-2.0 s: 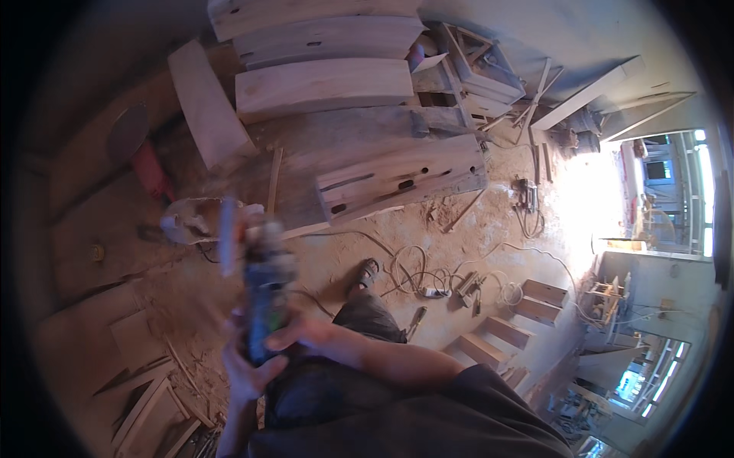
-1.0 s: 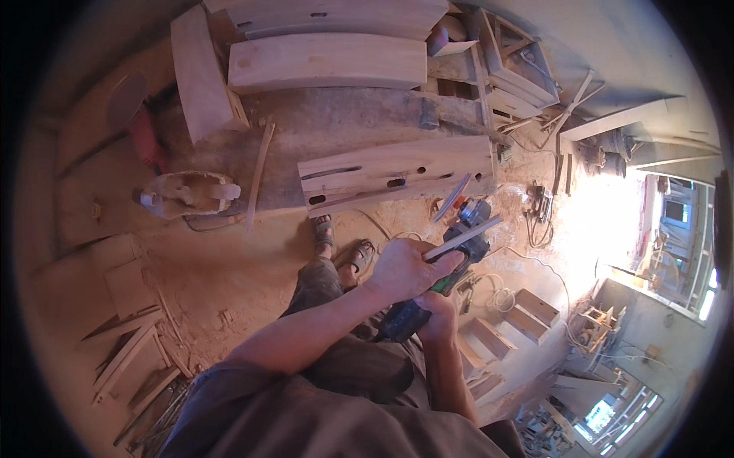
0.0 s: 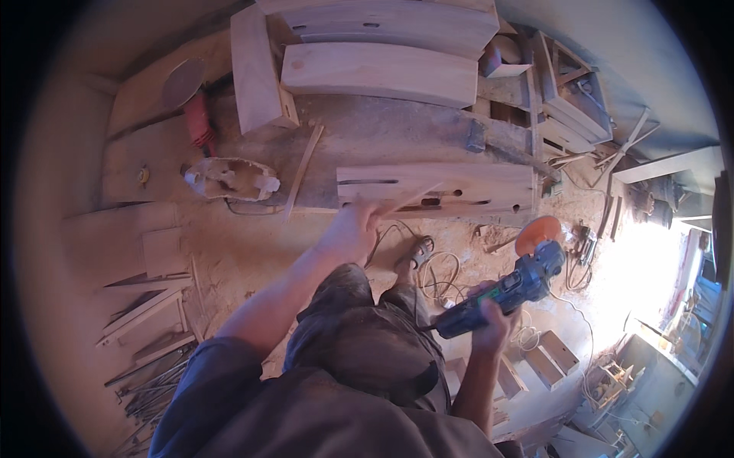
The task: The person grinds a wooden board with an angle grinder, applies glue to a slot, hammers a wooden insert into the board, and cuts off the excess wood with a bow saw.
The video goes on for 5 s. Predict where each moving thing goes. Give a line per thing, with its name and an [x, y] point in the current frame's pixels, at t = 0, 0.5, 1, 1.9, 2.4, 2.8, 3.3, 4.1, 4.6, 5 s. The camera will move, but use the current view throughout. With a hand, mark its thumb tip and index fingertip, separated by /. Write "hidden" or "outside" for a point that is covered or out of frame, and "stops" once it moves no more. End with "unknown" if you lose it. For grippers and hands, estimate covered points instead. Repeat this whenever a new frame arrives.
dark angle grinder with orange disc: [510, 289] [437, 255] [403, 239] [391, 239] [396, 236] [393, 235] [450, 227] [386, 237] [412, 234] [416, 233]
thin wooden insert strip: [407, 199] [374, 193] [367, 198] [353, 204] [356, 202] [358, 201] [382, 192] [349, 201] [367, 194] [365, 193]
left hand: [378, 220]/[378, 213] [336, 204]/[332, 206] [338, 205]/[328, 217] [336, 210]/[329, 218] [339, 209]/[335, 214] [341, 206]/[337, 213] [342, 204]/[341, 212] [330, 209]/[333, 206] stops
right hand: [487, 301]/[499, 282] [413, 286]/[430, 268] [387, 267]/[405, 247] [375, 268]/[398, 243] [379, 266]/[401, 240] [373, 262]/[395, 238] [427, 244]/[445, 227] [370, 270]/[390, 246] [386, 265]/[411, 242] [391, 261]/[415, 237]

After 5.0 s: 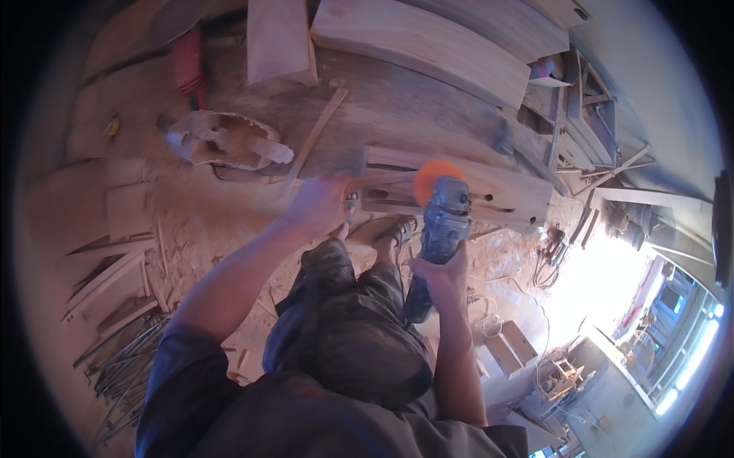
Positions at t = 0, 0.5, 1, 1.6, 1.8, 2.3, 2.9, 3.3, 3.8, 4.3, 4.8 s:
dark angle grinder with orange disc: [442, 232] [431, 232] [419, 232] [492, 264] [483, 258] [383, 223] [114, 173] [151, 131] [140, 128] stops
thin wooden insert strip: [390, 179] [384, 179] [379, 182] [416, 181] [423, 174] [345, 158] [234, 145] [394, 207] [426, 183] [405, 180] [381, 171]
left hand: [347, 192]/[347, 189] [344, 195]/[344, 188] [344, 193]/[348, 189] [376, 184]/[369, 178] [378, 180]/[366, 167] [366, 246]/[381, 239] [117, 172]/[132, 163] [161, 120]/[152, 124] [132, 119]/[119, 119] [370, 186]/[380, 170] [331, 171]/[341, 164]
right hand: [413, 259]/[436, 234] [406, 260]/[430, 237] [396, 259]/[420, 231] [474, 280]/[484, 264] [463, 281]/[471, 260] [361, 275]/[374, 219] [243, 188]/[250, 155] [424, 219]/[437, 204] [456, 209]/[472, 189] [444, 198]/[452, 188] [476, 198]/[484, 188]

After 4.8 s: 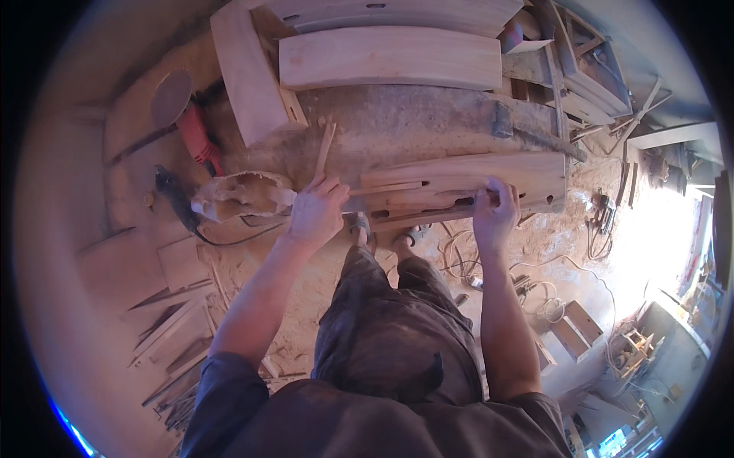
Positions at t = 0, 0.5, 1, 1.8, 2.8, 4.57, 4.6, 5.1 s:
thin wooden insert strip: [384, 189] [393, 187] [392, 184] [391, 183] [179, 174] [177, 154] stops
flat wooden glue spreader: [272, 196] [272, 196] [272, 196] [272, 196] [272, 196] [384, 227] [384, 227] [436, 217]
left hand: [339, 200]/[345, 192] [352, 198]/[352, 195] [359, 190]/[351, 189] [356, 192]/[349, 190] [184, 210]/[187, 207] [189, 183]/[203, 183] stops
right hand: [484, 191]/[490, 179] [482, 185]/[491, 169] [481, 184]/[490, 168] [478, 184]/[489, 168] [323, 217]/[304, 201] [416, 257]/[410, 231] [416, 256]/[410, 229] [461, 251]/[458, 228]

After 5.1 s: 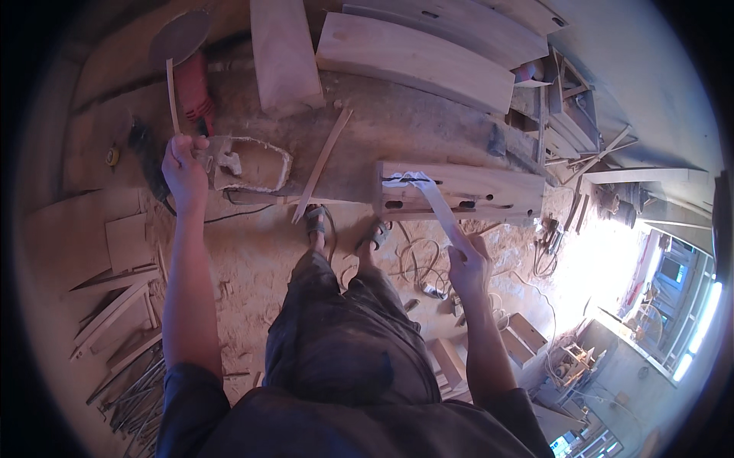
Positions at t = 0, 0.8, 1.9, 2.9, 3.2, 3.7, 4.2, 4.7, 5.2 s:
thin wooden insert strip: [173, 100] [170, 98] [168, 98] [167, 101] [138, 147] [186, 227] [313, 298] [331, 284] [336, 267]
flat wooden glue spreader: [444, 214] [463, 212] [450, 172] [437, 195] [436, 178] [416, 175] [416, 169] [436, 173] [451, 175]
left hand: [181, 136]/[194, 140] [177, 135]/[190, 139] [175, 136]/[190, 140] [179, 137]/[195, 142] [160, 180]/[176, 177] [219, 252]/[237, 242] [330, 316]/[344, 314] [343, 307]/[353, 310] [346, 295]/[352, 304]
right hand: [454, 249]/[455, 227] [469, 241]/[468, 218] [484, 174]/[467, 162] [468, 217]/[455, 201] [477, 192]/[460, 179] [462, 164]/[442, 162] [455, 154]/[432, 155] [475, 166]/[451, 163] [492, 179]/[472, 170]

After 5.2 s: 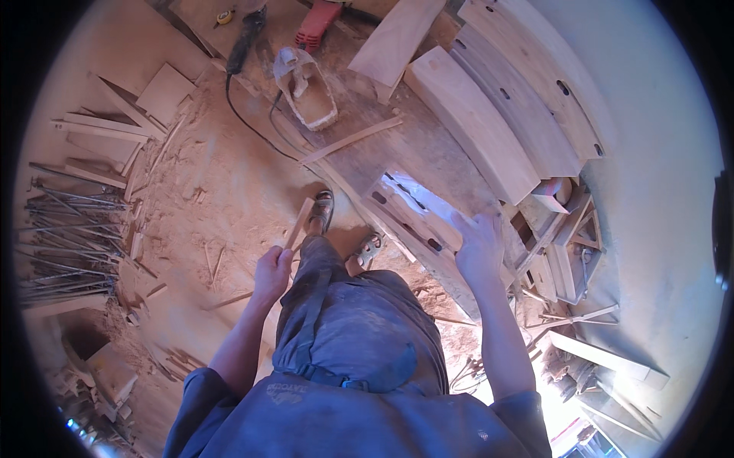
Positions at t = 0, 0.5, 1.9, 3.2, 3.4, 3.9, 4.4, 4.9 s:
thin wooden insert strip: [298, 224] [280, 199] [399, 180] [395, 196] [392, 192] [395, 190] [397, 194] [395, 187]
flat wooden glue spreader: [438, 207] [404, 164] [334, 106] stops
hatchet-style hammer with wooden handle: [505, 253] [505, 253] [505, 253] [505, 253] [505, 253] [518, 250] [424, 260] [406, 231]
left hand: [288, 251]/[286, 264] [266, 222]/[263, 235] [368, 170]/[362, 165] [362, 173]/[362, 167] [361, 170]/[362, 166] [370, 169]/[366, 164] [372, 170]/[369, 172] [378, 172]/[373, 171]
right hand: [469, 240]/[457, 219] [441, 193]/[434, 178] [466, 267]/[475, 258] [476, 267]/[482, 261] [510, 265]/[515, 257] [511, 254]/[517, 248] [398, 266]/[407, 273] [384, 244]/[396, 250]

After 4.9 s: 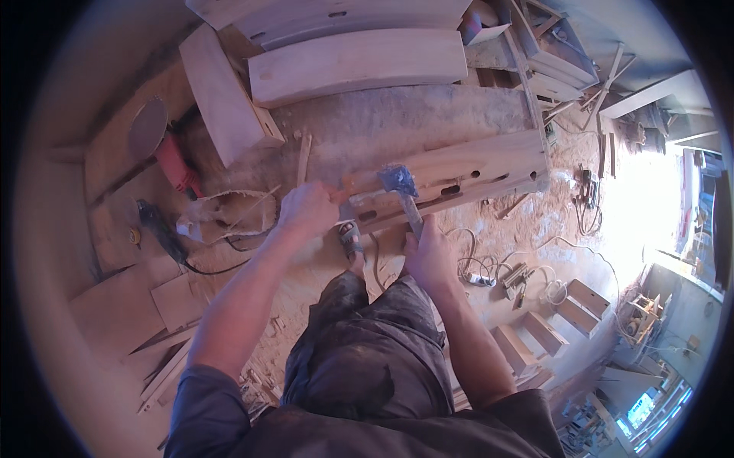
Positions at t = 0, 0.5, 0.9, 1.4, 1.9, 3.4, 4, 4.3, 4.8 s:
thin wooden insert strip: [365, 187] [364, 182] [363, 179] [364, 189] [373, 187] [384, 183] [386, 184] [386, 187] [388, 190]
hatchet-style hammer with wooden handle: [412, 212] [411, 212] [403, 213] [394, 221] [407, 281] [287, 269] [300, 264] [305, 269] [402, 279]
left hand: [339, 196]/[336, 198] [338, 199]/[335, 202] [337, 200]/[336, 202] [340, 205]/[342, 203] [351, 202]/[339, 213] [357, 207]/[338, 193] [359, 200]/[337, 198] [360, 203]/[340, 198] [348, 207]/[337, 218]
right hand: [410, 236]/[424, 227] [409, 236]/[425, 222] [404, 234]/[419, 220] [400, 243]/[412, 229] [409, 296]/[417, 288] [289, 294]/[294, 264] [301, 294]/[310, 266] [312, 297]/[319, 265] [387, 289]/[393, 288]

